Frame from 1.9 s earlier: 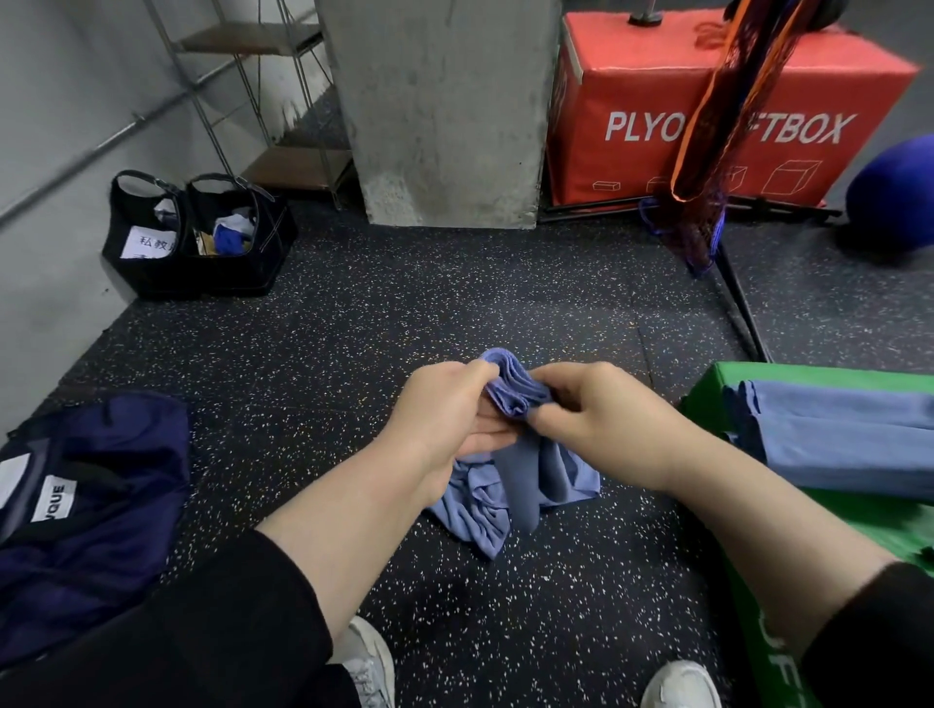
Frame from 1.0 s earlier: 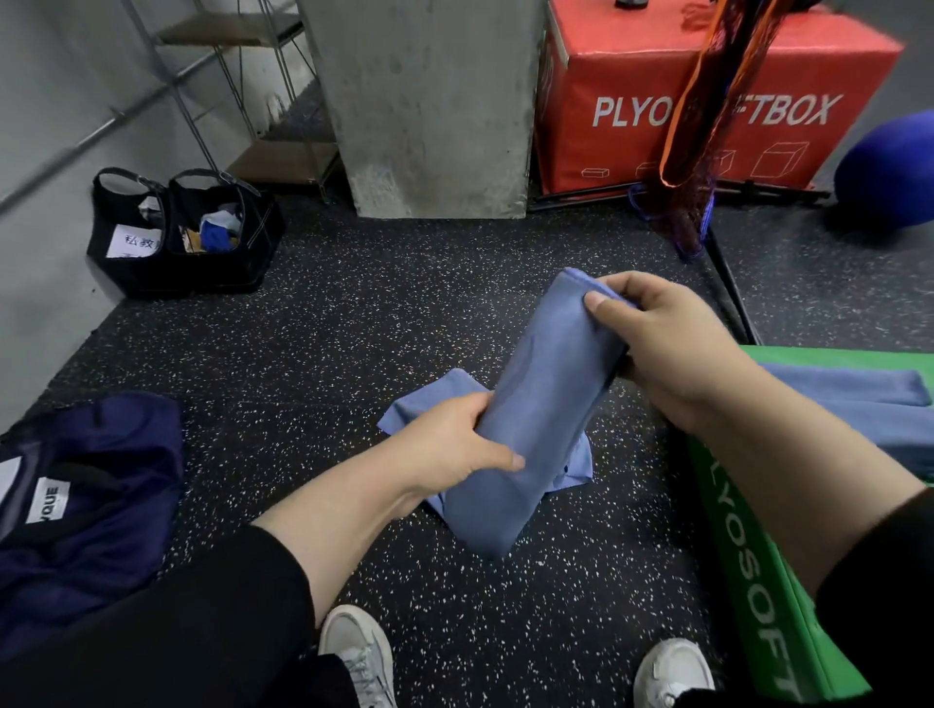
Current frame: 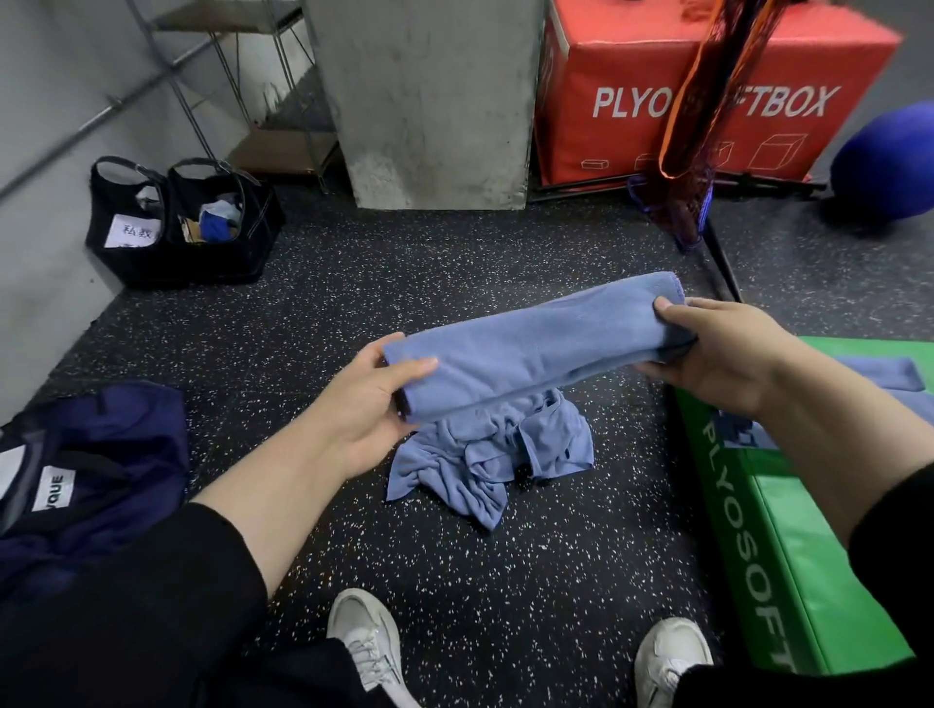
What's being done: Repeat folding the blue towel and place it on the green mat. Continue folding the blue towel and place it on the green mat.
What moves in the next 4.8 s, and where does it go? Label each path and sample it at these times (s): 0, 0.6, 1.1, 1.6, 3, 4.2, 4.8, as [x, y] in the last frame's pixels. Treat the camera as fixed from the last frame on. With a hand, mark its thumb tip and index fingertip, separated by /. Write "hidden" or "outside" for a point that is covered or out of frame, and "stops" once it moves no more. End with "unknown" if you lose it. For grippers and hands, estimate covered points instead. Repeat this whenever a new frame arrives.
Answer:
blue towel: [537, 347] [546, 351] [703, 391] [888, 414] [775, 362] stops
blue towel: hidden hidden hidden hidden hidden [527, 378] [543, 365]
left hand: [435, 364]/[420, 342] [420, 366]/[421, 354] [532, 384]/[524, 360] [667, 400]/[652, 378] [660, 333]/[655, 320] [503, 368]/[494, 369] [468, 257]/[469, 293]
right hand: [646, 309]/[642, 312] [668, 332]/[671, 335] [768, 380]/[758, 378] [886, 424]/[879, 426] [714, 325]/[712, 317] [550, 352]/[558, 358] [562, 317]/[585, 319]

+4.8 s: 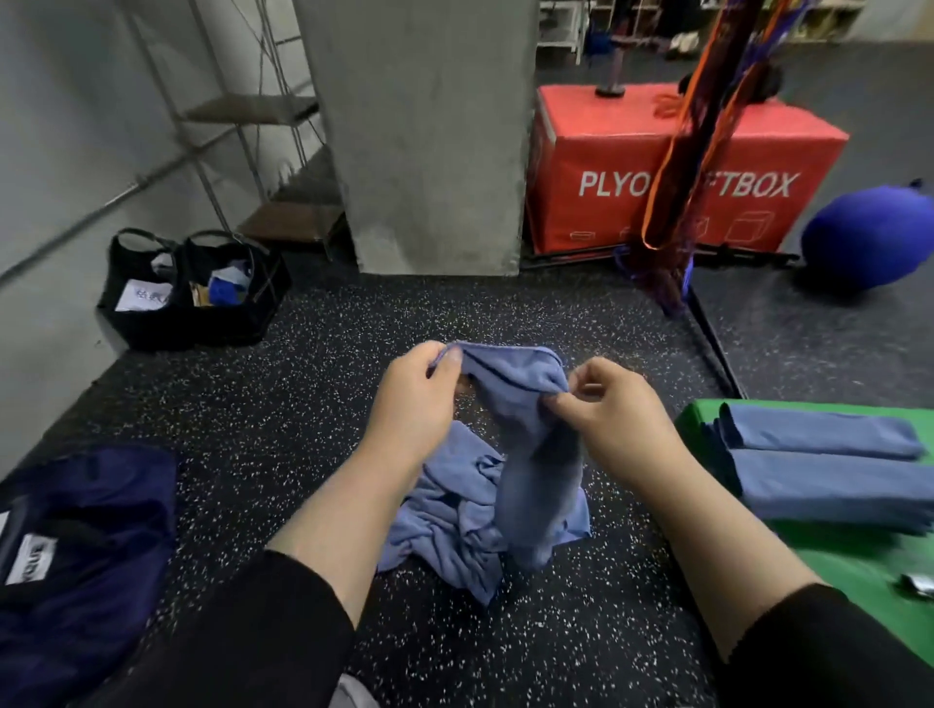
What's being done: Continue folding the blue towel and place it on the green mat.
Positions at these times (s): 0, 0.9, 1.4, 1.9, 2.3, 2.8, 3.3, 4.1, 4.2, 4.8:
blue towel: [531, 445] [457, 441] [502, 460] [490, 426] [502, 467] [469, 413] [502, 453] [485, 460] stops
left hand: [460, 345]/[461, 375] [455, 315]/[441, 350] [498, 363]/[472, 393] [460, 336]/[455, 336] [501, 378]/[513, 378] [405, 310]/[405, 334] [469, 353]/[455, 369] [485, 385]/[491, 365] [495, 388]/[492, 397] [466, 371]/[466, 346]
right hand: [548, 398]/[570, 401] [480, 395]/[500, 414] [497, 379]/[505, 386] [523, 381]/[514, 379] [510, 386]/[516, 385] [511, 378]/[522, 395] [505, 382]/[507, 388] [508, 389]/[511, 399] [503, 395]/[501, 403] [528, 390]/[514, 400]

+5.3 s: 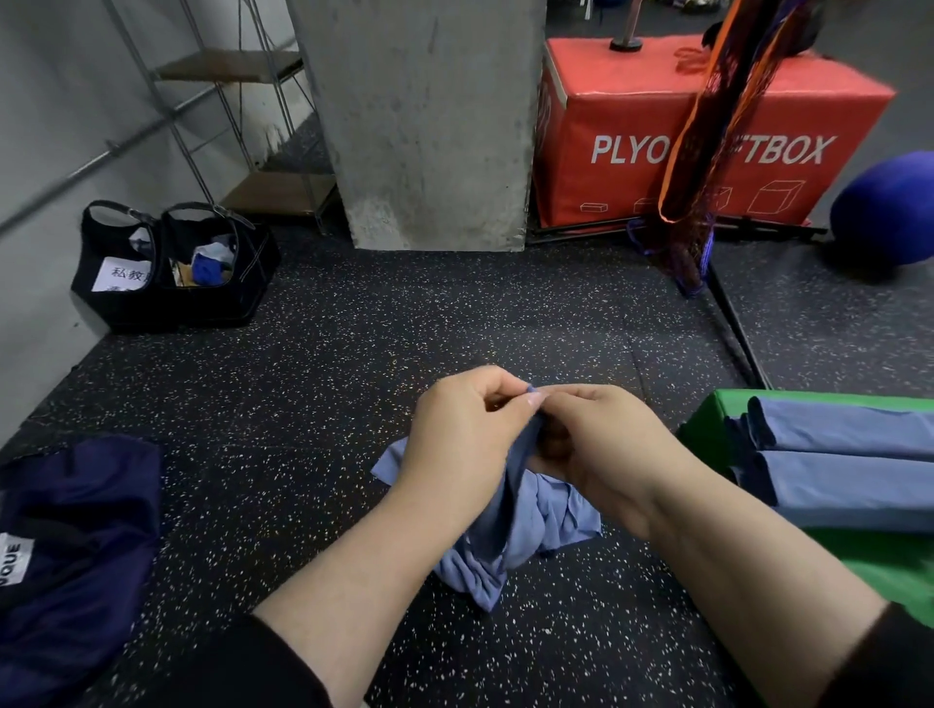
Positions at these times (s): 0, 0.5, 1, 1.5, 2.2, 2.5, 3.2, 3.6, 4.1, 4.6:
blue towel: [514, 489] [527, 469] [517, 486] [506, 478] [527, 458] [510, 468] [512, 481] [506, 505] [510, 454] [546, 478]
left hand: [535, 391]/[539, 397] [531, 433]/[541, 371] [497, 431]/[467, 432] [307, 476]/[340, 478] [371, 406]/[355, 441] [361, 399]/[340, 431] [384, 398]/[390, 407] [436, 386]/[429, 418] [517, 406]/[523, 399] [525, 469]/[518, 391]
right hand: [530, 401]/[504, 418] [542, 399]/[520, 408] [606, 372]/[597, 387] [640, 398]/[643, 413] [681, 387]/[684, 399] [693, 378]/[698, 396] [642, 400]/[630, 405] [589, 409]/[585, 421] [535, 400]/[505, 427] [565, 421]/[539, 424]

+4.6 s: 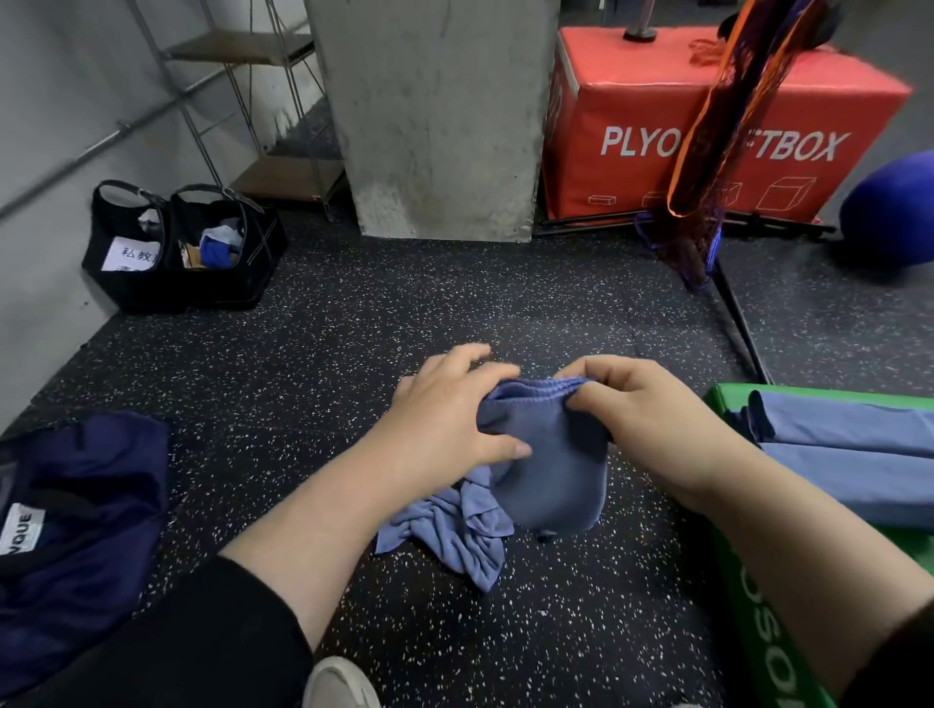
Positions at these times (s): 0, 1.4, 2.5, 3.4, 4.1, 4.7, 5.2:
blue towel: [549, 455] [525, 455] [539, 444] [544, 456] [509, 435] [538, 458] [498, 451]
left hand: [528, 447]/[523, 373] [447, 421]/[474, 423] [433, 381]/[457, 385] [486, 427]/[462, 429] [471, 373]/[449, 366] [511, 398]/[476, 416] [493, 376]/[487, 372]
right hand: [569, 401]/[544, 403] [573, 389]/[547, 397] [585, 382]/[554, 380] [578, 385]/[546, 383] [586, 368]/[563, 368] [567, 382]/[564, 394] [524, 415]/[535, 434]

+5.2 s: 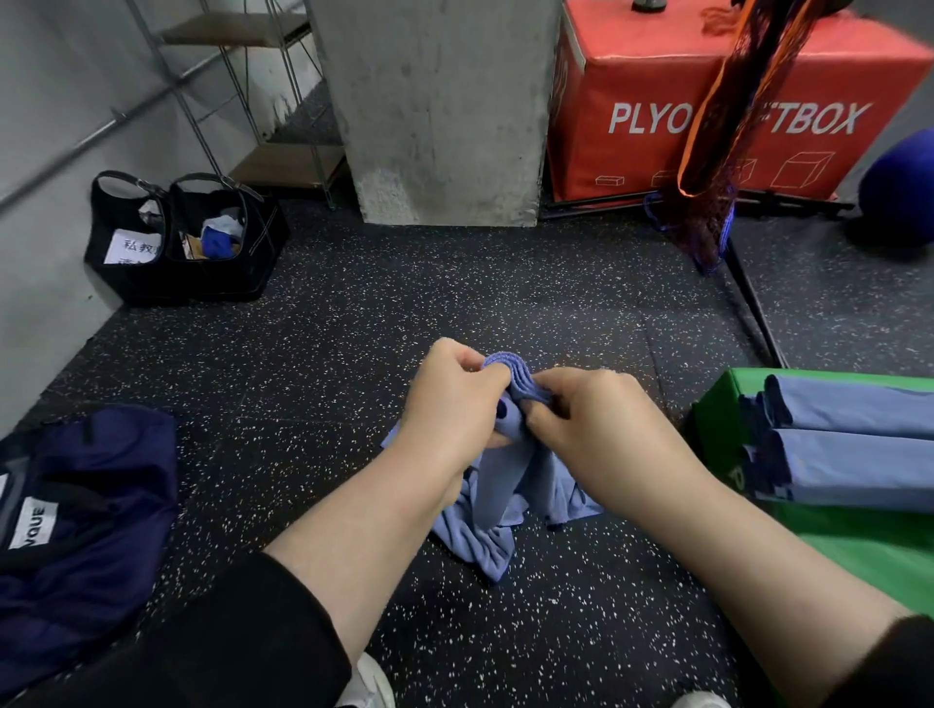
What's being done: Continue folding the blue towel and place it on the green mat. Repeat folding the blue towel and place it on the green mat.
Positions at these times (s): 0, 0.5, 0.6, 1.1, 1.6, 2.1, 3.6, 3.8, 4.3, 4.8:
blue towel: [508, 442] [530, 430] [527, 436] [545, 429] [547, 432] [583, 405] [814, 420] [815, 419] [839, 416] [839, 416]
blue towel: hidden hidden hidden hidden [568, 477] [568, 477] [568, 477] [568, 477] [568, 477] [543, 460]
left hand: [501, 365]/[494, 361] [528, 370]/[512, 326] [549, 402]/[544, 377] [544, 490]/[544, 428] [469, 551]/[473, 512] [462, 456]/[464, 444] [824, 398]/[820, 387] [810, 410]/[794, 409] [619, 383]/[608, 375] [472, 472]/[461, 473]
right hand: [534, 405]/[546, 425] [557, 366]/[549, 368] [554, 357]/[542, 349] [597, 320]/[603, 322] [679, 355]/[663, 353] [746, 388]/[729, 383] [916, 393]/[922, 394] [916, 399]/[918, 404] [666, 394]/[660, 385] [559, 480]/[557, 458]

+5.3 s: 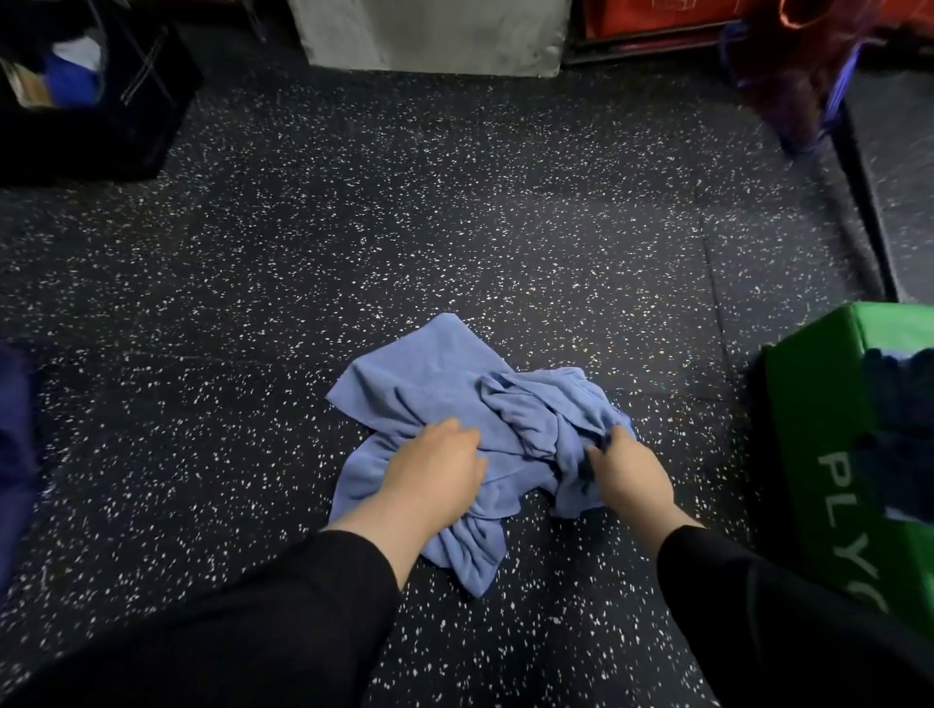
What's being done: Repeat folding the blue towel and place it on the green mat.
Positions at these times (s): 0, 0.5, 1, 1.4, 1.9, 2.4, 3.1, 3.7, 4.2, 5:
blue towel: [562, 426] [559, 431] [696, 480] outside outside [669, 651] [682, 561] [636, 615] [628, 560] [543, 508]
left hand: [473, 454]/[463, 455] [517, 408]/[515, 378] [692, 319]/[736, 341] unknown
right hand: [597, 452]/[607, 450] [607, 381]/[599, 382] [856, 267]/[859, 324] unknown

